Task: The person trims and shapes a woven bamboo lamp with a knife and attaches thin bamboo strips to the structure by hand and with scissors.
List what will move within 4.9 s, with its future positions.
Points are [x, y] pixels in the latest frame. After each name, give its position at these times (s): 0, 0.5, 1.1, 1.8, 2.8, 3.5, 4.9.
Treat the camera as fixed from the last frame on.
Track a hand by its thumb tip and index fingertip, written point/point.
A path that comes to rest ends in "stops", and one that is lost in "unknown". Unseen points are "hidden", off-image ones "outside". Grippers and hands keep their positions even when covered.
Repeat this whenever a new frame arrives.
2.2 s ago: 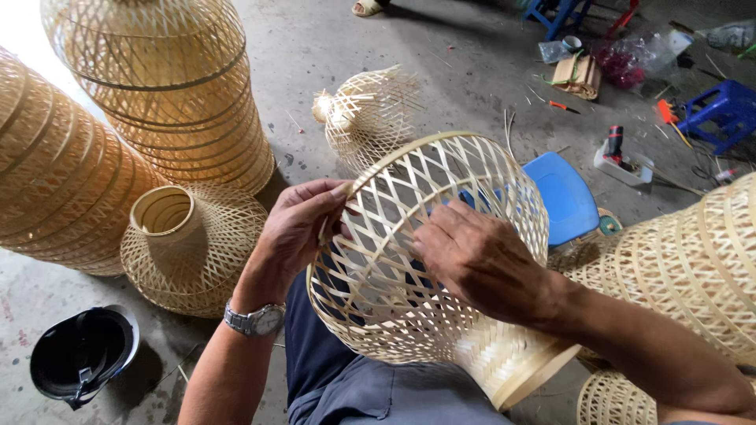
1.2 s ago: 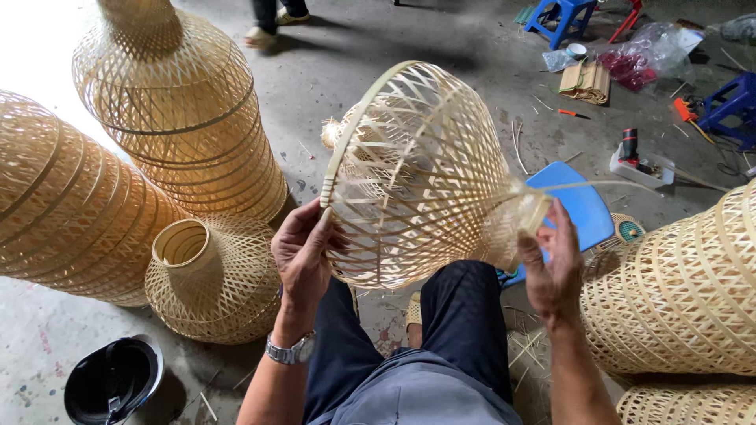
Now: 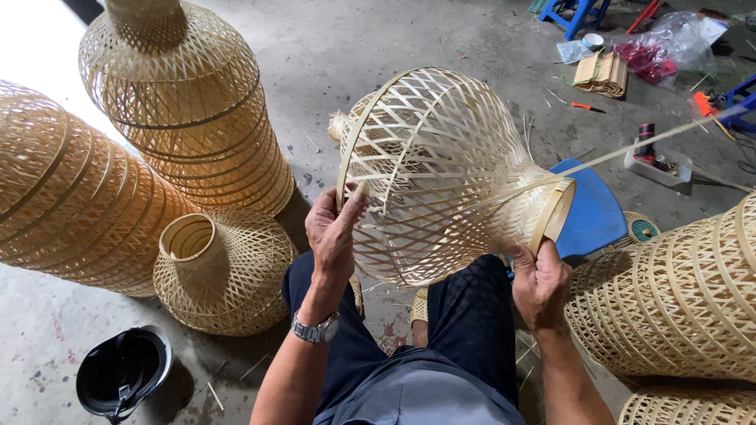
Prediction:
woven bamboo lampshade with narrow neck: [443, 179] [444, 175] [445, 174] [445, 191] [428, 155] [377, 126] [368, 113]
left hand: [356, 195]/[357, 185] [345, 204]/[346, 177] [343, 206]/[348, 182] [348, 200]/[351, 176] [312, 220]/[324, 207] [288, 216]/[289, 200] [354, 262]/[320, 240]
right hand: [514, 242]/[523, 241] [518, 249]/[523, 241] [518, 248]/[521, 239] [529, 242]/[535, 235] [529, 223]/[529, 215] [464, 189]/[467, 148] [445, 184]/[447, 172]

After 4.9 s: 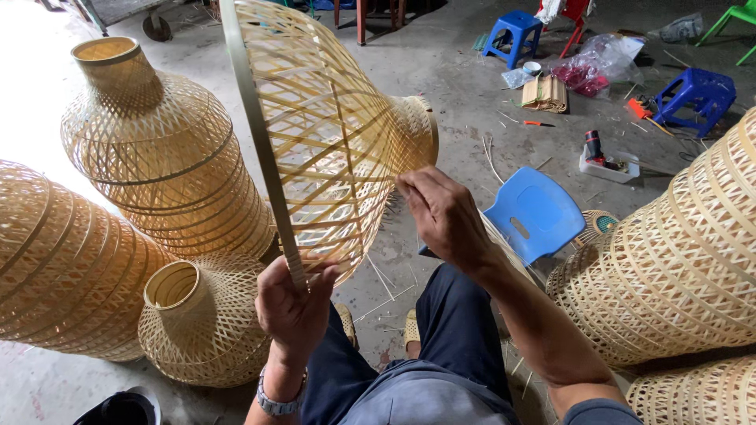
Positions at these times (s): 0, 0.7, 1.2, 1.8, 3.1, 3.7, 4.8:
woven bamboo lampshade with narrow neck: [325, 136] [317, 134] [312, 122] [308, 150] [397, 143] [412, 170] [427, 155]
left hand: [329, 271]/[294, 254] [331, 267]/[302, 252] [327, 253]/[292, 241] [306, 253]/[271, 241] [332, 209]/[310, 193] [352, 226]/[336, 204] [332, 207]/[329, 189]
right hand: [402, 190]/[403, 180] [391, 174]/[402, 186] [386, 148]/[389, 157] [441, 124]/[458, 121] [488, 153]/[497, 156] [509, 162]/[513, 165] [518, 195]/[530, 203]

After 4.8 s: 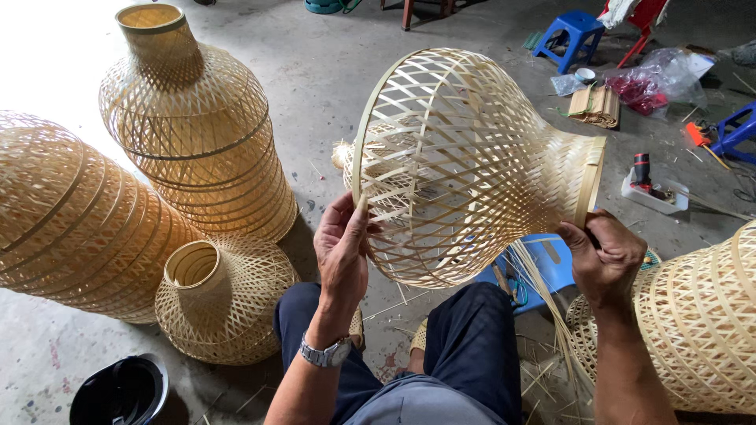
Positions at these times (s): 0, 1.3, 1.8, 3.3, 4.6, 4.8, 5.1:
woven bamboo lampshade with narrow neck: [467, 169] [452, 168] [447, 161] [446, 159] [454, 147] [455, 151] [458, 155]
left hand: [361, 211]/[360, 191] [388, 198]/[357, 173] [388, 202]/[352, 186] [350, 217]/[363, 215] [355, 219]/[354, 198] [354, 208]/[345, 176] [362, 207]/[354, 187]
right hand: [560, 223]/[571, 233] [525, 226]/[532, 233] [517, 239]/[523, 244] [524, 225]/[523, 224] [529, 230]/[530, 230] [530, 235]/[532, 231] [530, 245]/[532, 238]

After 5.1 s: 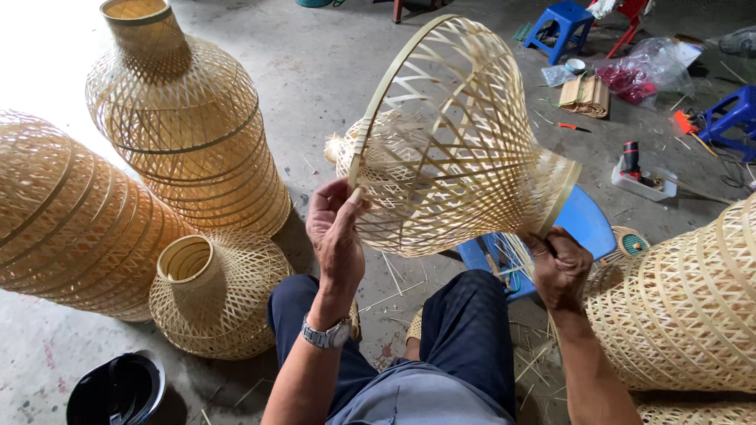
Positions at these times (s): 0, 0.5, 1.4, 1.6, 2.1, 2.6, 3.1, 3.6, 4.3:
woven bamboo lampshade with narrow neck: [451, 144] [451, 151] [438, 165] [443, 169] [440, 174] [445, 170] [441, 178] [433, 185] [432, 153]
left hand: [356, 198]/[347, 178] [351, 213]/[341, 195] [342, 228]/[337, 204] [335, 205]/[350, 193] [358, 199]/[354, 183] [349, 194]/[365, 181] [359, 216]/[386, 193] [336, 213]/[375, 197] [346, 213]/[348, 198]
right hand: [524, 233]/[525, 225] [520, 243]/[520, 233] [513, 243]/[512, 245] [516, 242]/[516, 250] [516, 242]/[521, 253] [526, 229]/[534, 243] [527, 226]/[528, 230] [526, 214]/[544, 217] [525, 189]/[527, 180]

